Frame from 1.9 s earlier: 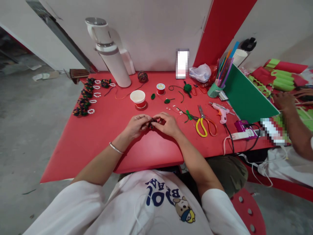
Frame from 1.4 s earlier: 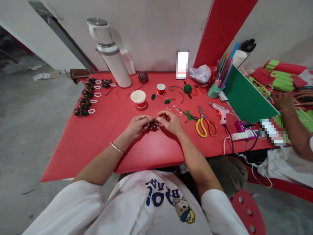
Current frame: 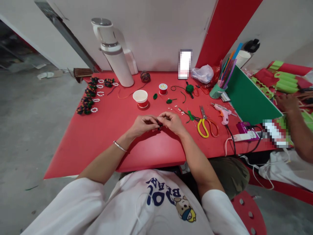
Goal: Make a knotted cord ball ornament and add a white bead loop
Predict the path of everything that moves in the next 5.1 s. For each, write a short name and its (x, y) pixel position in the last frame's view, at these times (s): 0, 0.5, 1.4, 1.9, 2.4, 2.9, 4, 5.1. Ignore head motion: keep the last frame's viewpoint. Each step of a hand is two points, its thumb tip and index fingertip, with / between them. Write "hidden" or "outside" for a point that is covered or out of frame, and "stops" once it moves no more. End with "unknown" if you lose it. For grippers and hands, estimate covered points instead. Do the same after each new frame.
dark multicolored knotted cord ornament with white bead loop: (158, 127) (159, 125) (156, 125) (155, 125) (155, 126) (156, 126) (160, 120) (155, 118)
left hand: (160, 127)/(157, 126) (158, 120)/(153, 121) (157, 120)/(155, 121) (156, 119)/(155, 121) (153, 118)/(154, 120) (154, 119)/(154, 121) (155, 117)/(151, 124) (150, 117)/(150, 115)
right hand: (157, 118)/(160, 120) (161, 119)/(163, 121) (157, 121)/(155, 115) (158, 120)/(157, 112) (159, 121)/(157, 117) (158, 120)/(158, 121) (162, 113)/(164, 118) (161, 117)/(161, 121)

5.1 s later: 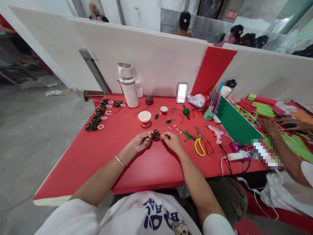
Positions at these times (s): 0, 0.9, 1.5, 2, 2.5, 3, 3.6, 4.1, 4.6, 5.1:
dark multicolored knotted cord ornament with white bead loop: (156, 136) (155, 135) (154, 136) (157, 141) (158, 142) (159, 142) (156, 141) stops
left hand: (152, 135)/(152, 133) (152, 133)/(152, 131) (152, 131)/(152, 132) (160, 137)/(157, 142) (158, 139)/(158, 140) (159, 139)/(159, 138) (157, 136)/(156, 135) stops
right hand: (162, 135)/(162, 139) (160, 136)/(159, 138) (158, 138)/(157, 140) (159, 138)/(157, 139) (159, 137)/(158, 138) (160, 135)/(158, 137) (155, 140)/(156, 139) (157, 139)/(157, 140) (159, 137)/(157, 135) (157, 140)/(157, 140)

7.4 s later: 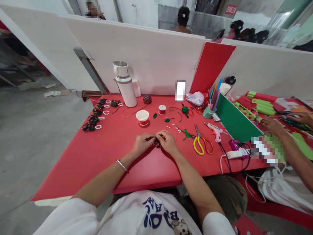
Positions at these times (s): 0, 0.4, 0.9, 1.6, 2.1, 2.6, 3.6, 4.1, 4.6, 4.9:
dark multicolored knotted cord ornament with white bead loop: (157, 143) (156, 143) (155, 140) (154, 141) (154, 141) (156, 140) (156, 138) (153, 132) (156, 132) (159, 131)
left hand: (156, 138)/(157, 138) (156, 137)/(156, 136) (156, 136)/(154, 137) (156, 135)/(155, 136) (156, 134)/(155, 134) (156, 134)/(155, 135) (155, 133)/(150, 135) (149, 127)/(145, 130) (151, 131)/(149, 134) (154, 132)/(152, 135)
right hand: (157, 135)/(156, 137) (157, 134)/(156, 136) (157, 136)/(156, 135) (156, 136)/(155, 137) (156, 136)/(155, 137) (161, 132)/(161, 135) (163, 131)/(164, 135) (166, 130)/(166, 125) (157, 135)/(157, 129) (160, 133)/(160, 127)

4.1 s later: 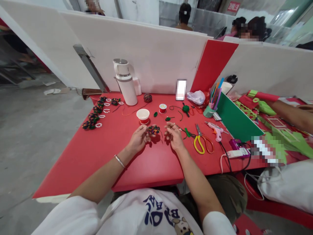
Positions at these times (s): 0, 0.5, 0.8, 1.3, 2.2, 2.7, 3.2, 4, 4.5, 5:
dark multicolored knotted cord ornament with white bead loop: (154, 131) (157, 131) (159, 130) (159, 122) (160, 122) (161, 122) (159, 126) (160, 127) (160, 129) (159, 130)
left hand: (149, 126)/(146, 129) (152, 130)/(150, 132) (155, 131)/(153, 134) (155, 126)/(153, 125) (157, 123)/(156, 124) stops
right hand: (167, 129)/(167, 124) (157, 134)/(158, 128) (160, 132)/(160, 126) (161, 121)/(162, 117) (162, 122)/(162, 118) (163, 122)/(164, 118) (162, 123)/(162, 124) (165, 123)/(164, 125) (163, 123)/(163, 125) (162, 124)/(162, 127)

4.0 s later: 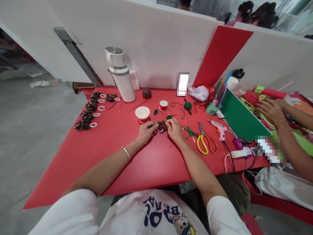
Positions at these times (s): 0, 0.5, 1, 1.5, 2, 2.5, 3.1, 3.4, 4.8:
left hand: (160, 124)/(158, 127) (159, 126)/(159, 126) (159, 125)/(157, 126) (157, 125)/(156, 124) (163, 136)/(157, 134) (156, 133)/(157, 134) (158, 133)/(155, 134) (158, 132)/(158, 127) (157, 131)/(159, 131)
right hand: (167, 122)/(165, 124) (165, 123)/(164, 124) (163, 124)/(163, 126) (163, 125)/(163, 127) (164, 124)/(163, 125) (164, 125)/(162, 127) (164, 124)/(162, 126) (164, 124)/(162, 126) (161, 128)/(159, 127)

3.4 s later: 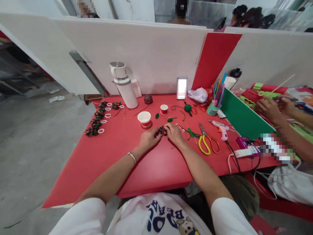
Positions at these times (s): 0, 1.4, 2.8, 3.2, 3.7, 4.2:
left hand: (160, 135)/(160, 130) (159, 134)/(161, 134) (158, 132)/(159, 134) (158, 132)/(159, 134) (158, 132)/(159, 134) (156, 129)/(156, 132)

